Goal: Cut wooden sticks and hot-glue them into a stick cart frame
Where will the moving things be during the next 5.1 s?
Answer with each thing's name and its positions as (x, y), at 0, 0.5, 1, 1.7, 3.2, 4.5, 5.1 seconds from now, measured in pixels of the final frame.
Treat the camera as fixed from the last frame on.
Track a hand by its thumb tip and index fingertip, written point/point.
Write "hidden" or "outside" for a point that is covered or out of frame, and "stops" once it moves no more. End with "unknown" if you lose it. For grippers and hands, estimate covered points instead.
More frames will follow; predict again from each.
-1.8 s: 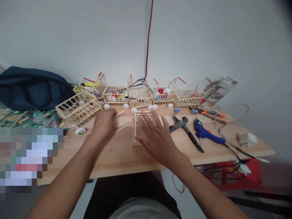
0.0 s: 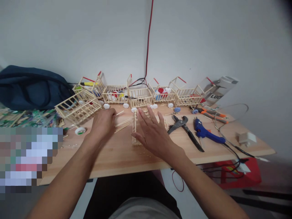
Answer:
blue hot glue gun: (205, 133) (205, 133) (205, 133) (205, 133) (215, 120) (215, 121) (200, 117)
short wooden stick: (120, 113) (120, 113) (120, 113) (116, 110) (124, 99) (157, 128) (129, 103)
left hand: (114, 116)/(115, 118) (113, 116)/(115, 118) (113, 117)/(115, 118) (111, 115)/(114, 115) (131, 108)/(127, 106) (173, 133)/(172, 129) (133, 106)/(132, 110)
right hand: (132, 133)/(137, 113) (136, 132)/(143, 112) (139, 132)/(146, 113) (147, 127)/(152, 109) (212, 128)/(213, 118) (202, 128)/(197, 132) (193, 124)/(184, 126)

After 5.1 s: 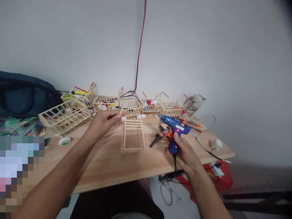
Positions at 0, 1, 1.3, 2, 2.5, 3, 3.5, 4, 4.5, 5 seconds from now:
blue hot glue gun: (175, 127) (159, 133) (156, 132) (156, 133) (157, 135) stops
short wooden stick: (120, 114) (128, 125) (127, 127) (127, 129) (130, 127) stops
left hand: (123, 117)/(123, 120) (130, 126)/(129, 130) (131, 127)/(129, 131) (131, 128)/(131, 131) (132, 130)/(132, 133) stops
right hand: (173, 133)/(166, 135) (156, 140)/(150, 144) (152, 139)/(148, 143) (153, 140)/(149, 144) (152, 141)/(150, 147) (152, 142)/(149, 148) (151, 142)/(150, 148) (151, 142)/(151, 149) stops

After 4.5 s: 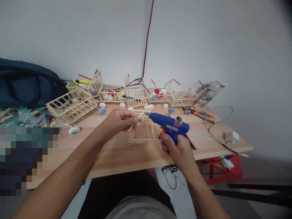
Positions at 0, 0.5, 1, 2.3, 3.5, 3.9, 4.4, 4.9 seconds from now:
blue hot glue gun: (171, 126) (170, 126) (170, 127) (171, 127) (164, 134) (162, 135) stops
short wooden stick: (139, 117) (139, 117) (139, 117) (139, 117) (131, 113) stops
left hand: (141, 120)/(140, 123) (141, 121)/(140, 123) (141, 119)/(140, 123) (141, 120)/(140, 124) (132, 111)/(130, 113) (134, 111)/(129, 116) stops
right hand: (162, 134)/(163, 142) (162, 135)/(162, 142) (162, 135)/(163, 142) (163, 135)/(161, 139) (157, 144)/(155, 150) stops

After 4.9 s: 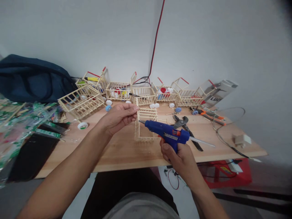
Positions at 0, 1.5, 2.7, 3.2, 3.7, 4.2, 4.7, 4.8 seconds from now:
blue hot glue gun: (169, 133) (169, 134) (170, 133) (170, 133) (174, 131) (180, 128) (220, 123) (224, 123)
short wooden stick: (138, 111) (138, 111) (138, 111) (138, 111) (138, 111) (136, 106) stops
left hand: (141, 109)/(137, 113) (141, 109)/(139, 112) (141, 109)/(139, 112) (141, 109)/(139, 112) (141, 109)/(138, 113) (138, 107)/(136, 108) (138, 105)/(134, 107) (139, 106)/(134, 106)

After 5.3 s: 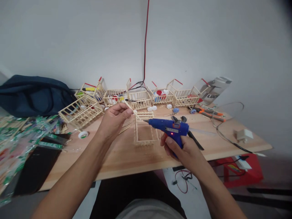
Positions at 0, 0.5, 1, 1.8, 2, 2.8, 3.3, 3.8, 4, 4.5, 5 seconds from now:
blue hot glue gun: (171, 128) (174, 125) (177, 125) (168, 129) (179, 127) (206, 125) (204, 128) (207, 129) stops
short wooden stick: (131, 109) (132, 109) (128, 108) (130, 109) (133, 110) (134, 113) (140, 117) (140, 117) (144, 116) (152, 121) (153, 122)
left hand: (134, 110)/(130, 111) (135, 111)/(131, 112) (130, 108)/(127, 110) (132, 110)/(130, 111) (136, 111)/(132, 113) (135, 111)/(132, 110) (143, 118)/(138, 115) (144, 117)/(140, 117) (145, 119)/(143, 119) (149, 123)/(148, 127) (151, 122)/(148, 128)
right hand: (165, 137)/(164, 144) (168, 133)/(162, 142) (171, 132)/(166, 138) (164, 137)/(160, 144) (173, 134)/(165, 140) (206, 131)/(204, 124) (204, 132)/(203, 127) (211, 131)/(211, 124) (213, 126)/(210, 119) (167, 130)/(162, 128) (159, 134)/(157, 127)

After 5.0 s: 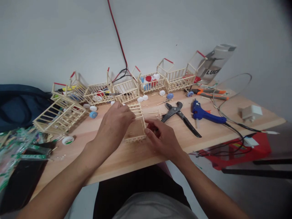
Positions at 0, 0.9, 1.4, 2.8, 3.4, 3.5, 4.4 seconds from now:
left hand: (136, 117)/(133, 124) (134, 117)/(132, 123) (134, 118)/(132, 123) (132, 118)/(131, 125) (132, 114)/(131, 119) (129, 111)/(129, 115) (116, 133)/(120, 131)
right hand: (146, 129)/(144, 121) (145, 130)/(144, 122) (146, 130)/(144, 122) (145, 130)/(144, 124) (146, 130)/(145, 125) (146, 130)/(145, 125) (130, 120)/(130, 120)

